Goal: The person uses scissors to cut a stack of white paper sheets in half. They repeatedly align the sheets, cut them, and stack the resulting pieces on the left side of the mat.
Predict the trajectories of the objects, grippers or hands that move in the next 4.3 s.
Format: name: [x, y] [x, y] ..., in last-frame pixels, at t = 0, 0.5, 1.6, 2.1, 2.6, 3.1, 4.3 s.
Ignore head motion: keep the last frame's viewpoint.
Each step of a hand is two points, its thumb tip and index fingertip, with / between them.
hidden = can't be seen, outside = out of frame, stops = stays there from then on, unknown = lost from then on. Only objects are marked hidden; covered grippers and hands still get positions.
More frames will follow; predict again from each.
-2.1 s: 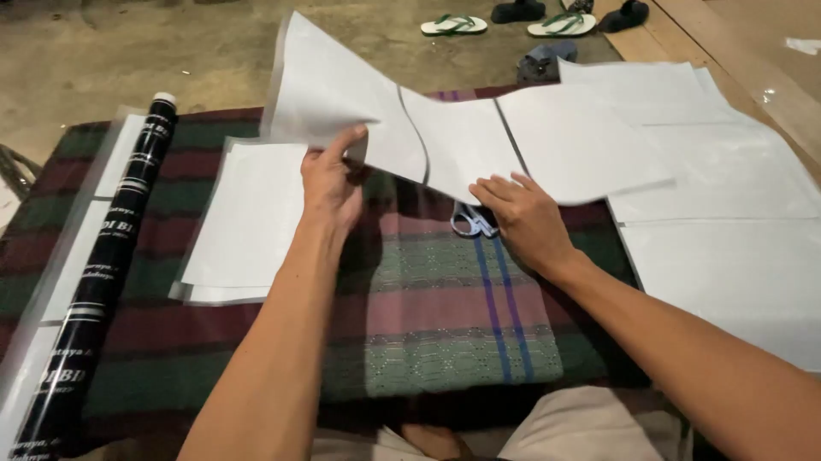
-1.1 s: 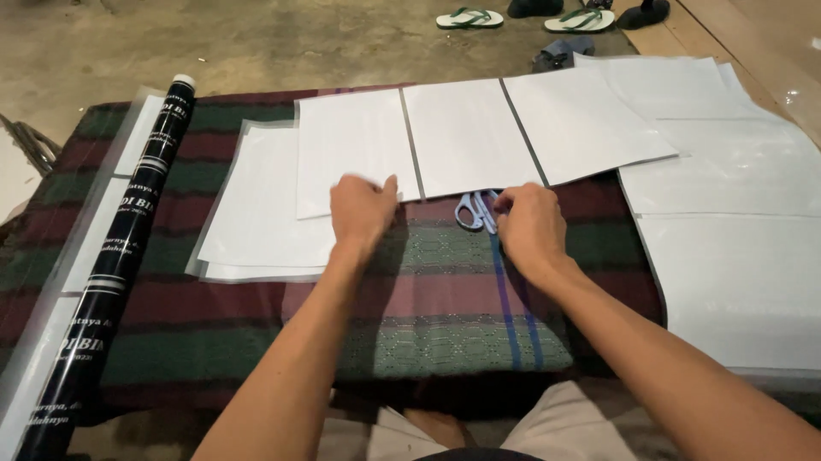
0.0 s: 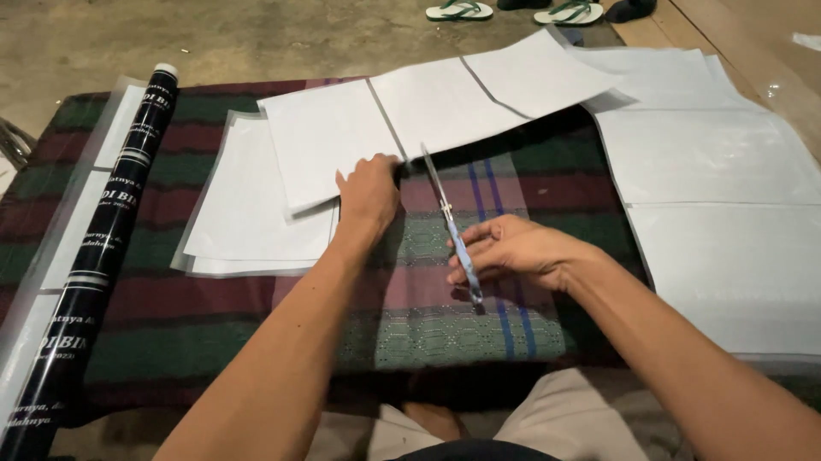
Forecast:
blue-handled scissors: [453, 230] [440, 225] [438, 238] [433, 220] [434, 223] [426, 202] [418, 188]
right hand: [451, 281]/[452, 249] [422, 227]/[437, 254] [419, 220]/[432, 266] [411, 211]/[426, 248] [415, 222]/[433, 253] [407, 193]/[420, 223] [397, 180]/[415, 212]

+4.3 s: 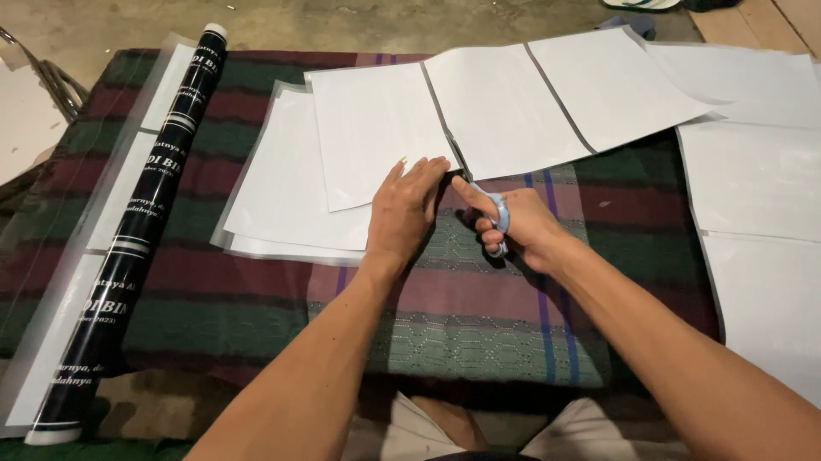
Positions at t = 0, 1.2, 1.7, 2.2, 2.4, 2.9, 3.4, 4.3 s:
blue-handled scissors: [476, 192] [462, 152] [462, 152] [457, 136] [455, 134] [452, 131] [449, 128] [445, 104]
left hand: [439, 181]/[450, 165] [436, 179]/[447, 160] [435, 178]/[448, 156] [431, 174]/[443, 152] stops
right hand: [455, 181]/[468, 216] [439, 133]/[450, 183] [437, 135]/[452, 183] [431, 112]/[458, 154] [429, 112]/[457, 154] [424, 104]/[451, 144] [418, 111]/[446, 148] [412, 78]/[440, 116]

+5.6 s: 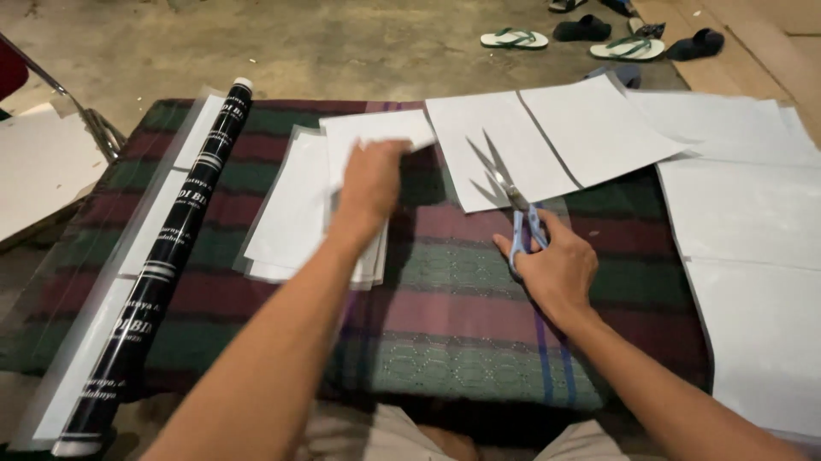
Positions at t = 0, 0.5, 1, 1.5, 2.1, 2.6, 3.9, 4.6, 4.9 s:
blue-handled scissors: [516, 199] [515, 201] [515, 203] [547, 197] [550, 200] [544, 200] [496, 244] [490, 236] [483, 226]
laminated white sheet: [378, 151] [321, 188] [328, 194] [317, 199] stops
laminated white sheet: [499, 149] [499, 149] [499, 149] [500, 147] [456, 130] [398, 166] stops
laminated white sheet: [598, 131] [598, 131] [598, 131] [598, 131] [569, 141] [505, 150] [505, 141] stops
left hand: [398, 152]/[416, 154] [311, 240]/[345, 220] [325, 263]/[356, 239] [474, 227]/[481, 187] [437, 148]/[450, 141] [407, 233]/[389, 185] [461, 207]/[457, 190] [450, 208]/[457, 190] [446, 208]/[455, 189]
right hand: [497, 239]/[533, 219] [496, 244]/[533, 221] [497, 245]/[533, 222] [515, 230]/[560, 214] [518, 235]/[567, 216] [518, 236]/[560, 219] [478, 232]/[484, 272] [472, 226]/[479, 263] [466, 215]/[474, 252]

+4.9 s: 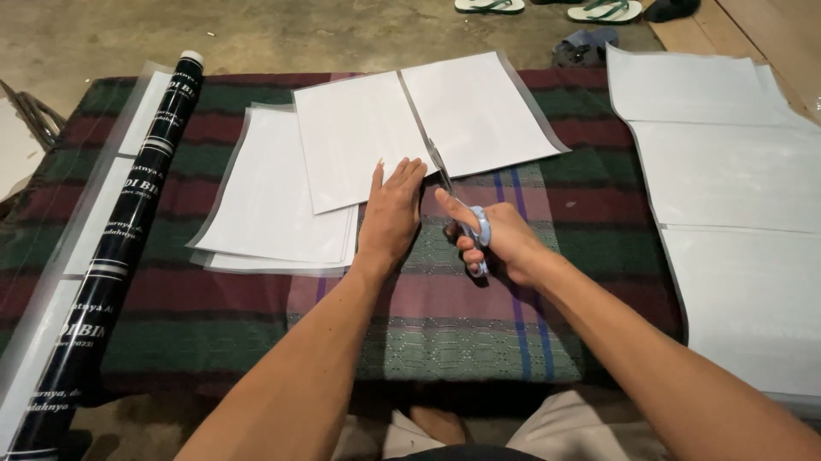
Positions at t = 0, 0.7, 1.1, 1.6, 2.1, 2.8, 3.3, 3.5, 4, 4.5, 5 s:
blue-handled scissors: [454, 205] [455, 191] [451, 181] [449, 178] [441, 159] [435, 142] [427, 141] [427, 146] [423, 132] [420, 132] [418, 126]
left hand: [417, 187]/[427, 167] [414, 189]/[428, 165] [422, 188]/[428, 166] [417, 188]/[424, 164] [415, 186]/[421, 162] [412, 179]/[415, 154] [412, 180]/[416, 154] [411, 180]/[417, 157] stops
right hand: [435, 194]/[447, 233] [430, 179]/[451, 212] [428, 171]/[446, 196] [427, 172]/[447, 194] [415, 144]/[435, 185] [409, 122]/[432, 169] [404, 129]/[428, 168] [403, 132]/[427, 169] [396, 124]/[424, 155] [399, 124]/[430, 154] [393, 114]/[424, 147]

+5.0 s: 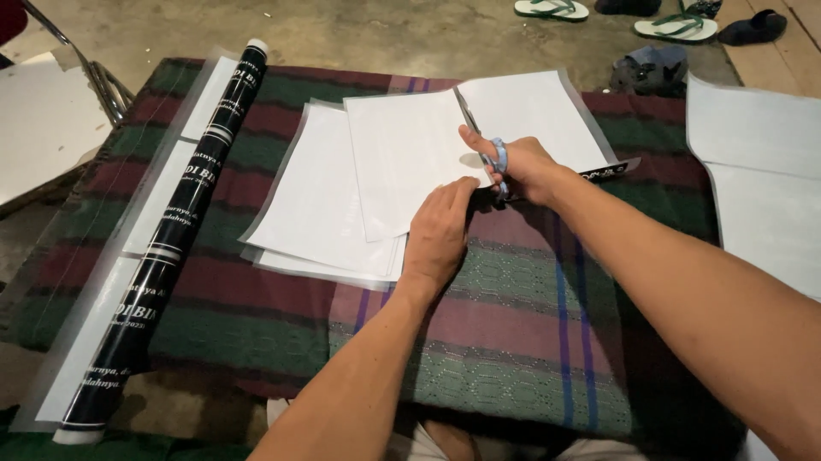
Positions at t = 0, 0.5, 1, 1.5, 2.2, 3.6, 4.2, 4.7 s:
blue-handled scissors: [484, 146] [481, 144] [482, 143] [478, 134] [480, 117] [559, 232] [558, 229] [592, 229]
laminated white sheet: [413, 159] [412, 158] [414, 159] [411, 158] [416, 155] [405, 149] [345, 182] [340, 192]
left hand: [464, 202]/[474, 181] [465, 198]/[475, 178] [461, 194]/[459, 176] [458, 195]/[462, 178] [454, 202]/[463, 179] [358, 175]/[345, 166] [290, 200]/[263, 191] [407, 172]/[377, 141]
right hand: [461, 132]/[485, 167] [458, 126]/[481, 164] [452, 129]/[476, 163] [447, 113]/[471, 146] [454, 104]/[472, 133] [540, 296]/[585, 236] [539, 293]/[586, 236] [555, 281]/[616, 242]

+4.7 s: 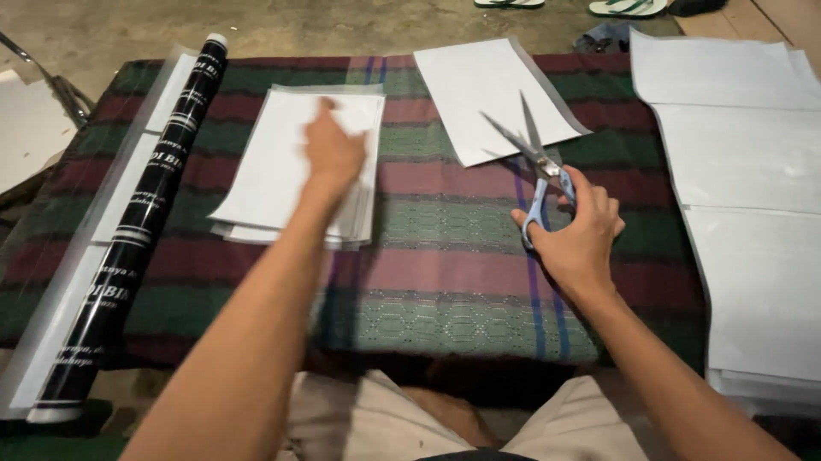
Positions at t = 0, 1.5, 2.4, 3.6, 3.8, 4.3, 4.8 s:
blue-handled scissors: [544, 165] [588, 167] [586, 165] [579, 169] [582, 179] stops
laminated white sheet: [495, 100] [466, 93] [296, 153] stops
long laminated three-sheet strip: [747, 179] [747, 179] [747, 179] [747, 179] [747, 179] [817, 176] outside
left hand: [366, 137]/[333, 109] [435, 106]/[420, 104] [241, 174]/[225, 170] [470, 180]/[461, 139] [469, 187]/[456, 146] [460, 183]/[446, 140] [503, 169]/[487, 174]
right hand: [514, 219]/[566, 173] [544, 210]/[607, 181] [546, 207]/[603, 180] [568, 215]/[586, 196] [640, 158]/[648, 155] [701, 147]/[695, 172] [734, 138]/[739, 127]

